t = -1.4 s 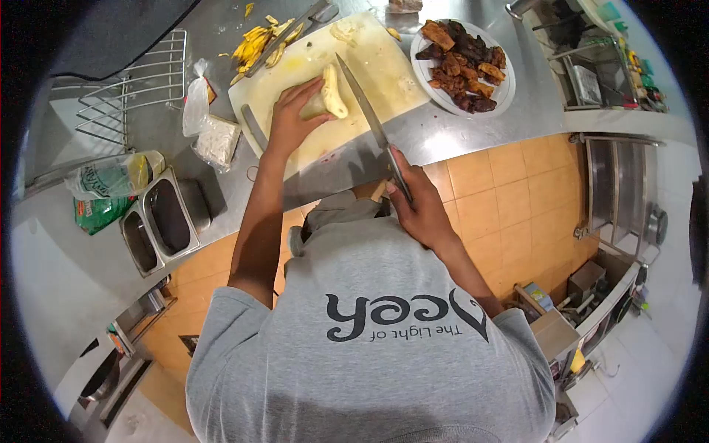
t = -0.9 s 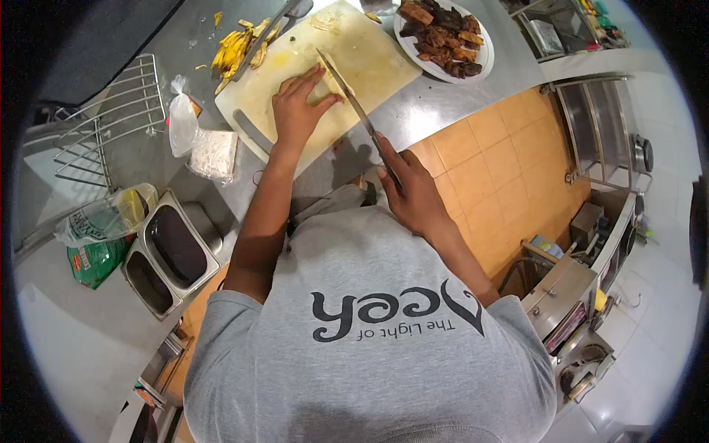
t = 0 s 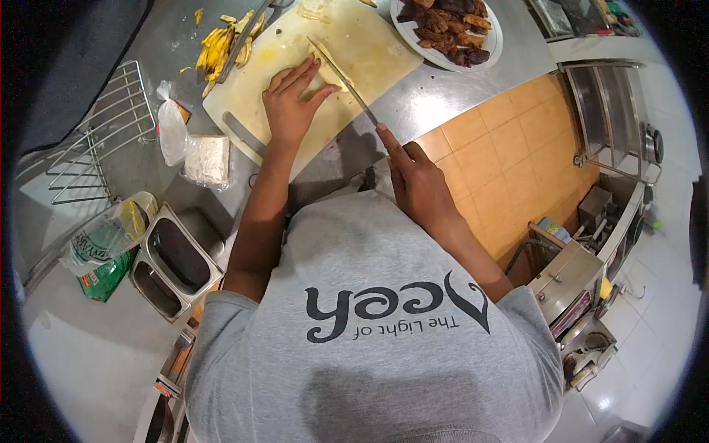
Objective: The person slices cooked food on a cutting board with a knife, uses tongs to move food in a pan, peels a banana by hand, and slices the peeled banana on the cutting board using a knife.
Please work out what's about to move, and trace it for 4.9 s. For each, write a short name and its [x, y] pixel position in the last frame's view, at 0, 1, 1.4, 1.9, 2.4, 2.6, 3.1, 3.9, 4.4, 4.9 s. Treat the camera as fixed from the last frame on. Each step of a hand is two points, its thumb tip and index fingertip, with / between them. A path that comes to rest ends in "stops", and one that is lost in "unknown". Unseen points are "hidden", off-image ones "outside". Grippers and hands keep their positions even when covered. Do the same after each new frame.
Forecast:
large kitchen knife: [357, 99] [358, 96] [346, 85] [349, 80] [366, 116] [363, 123] [372, 127] [328, 104] [313, 115] [311, 117]
peeled banana piece: [328, 73] [329, 70] [330, 70] [321, 71] [329, 86] [324, 95] [277, 69] [280, 91] stops
left hand: [334, 87]/[320, 64] [330, 88]/[317, 60] [330, 87]/[318, 60] [320, 97]/[308, 69] [319, 92]/[333, 63] [311, 108]/[325, 87] [277, 63]/[272, 58] [287, 115]/[256, 73] [300, 110]/[267, 74] [298, 109]/[266, 75]
right hand: [393, 167]/[384, 126] [396, 161]/[383, 119] [385, 150]/[370, 110] [390, 142]/[377, 103] [411, 164]/[381, 136] [406, 172]/[378, 142] [422, 182]/[403, 154] [374, 175]/[363, 137] [358, 175]/[344, 140] [355, 173]/[338, 138]

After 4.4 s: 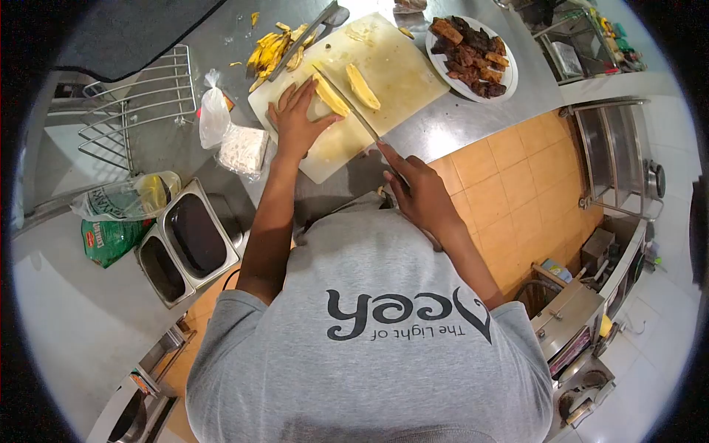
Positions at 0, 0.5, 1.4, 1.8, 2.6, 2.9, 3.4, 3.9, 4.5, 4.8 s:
large kitchen knife: [359, 117] [356, 120] [361, 115] [401, 113] [434, 109] [428, 102] [422, 106] [423, 106] [407, 98] [405, 100]
peeled banana piece: [330, 96] [328, 100] [329, 96] [333, 99] [342, 107] stops
left hand: [339, 119]/[315, 81] [337, 118]/[314, 82] [339, 116]/[308, 81] [369, 112]/[354, 74] [367, 90]/[373, 76] [371, 80]/[370, 59] [357, 92]/[361, 59] [363, 104]/[384, 68] [374, 108]/[377, 65] [372, 109]/[372, 63]
right hand: [391, 176]/[383, 143] [387, 176]/[377, 141] [399, 181]/[388, 146] [423, 175]/[423, 141] [444, 171]/[450, 138] [442, 165]/[447, 131] [432, 161]/[437, 128] [428, 158]/[433, 130] [416, 158]/[421, 123] [410, 164]/[418, 127]

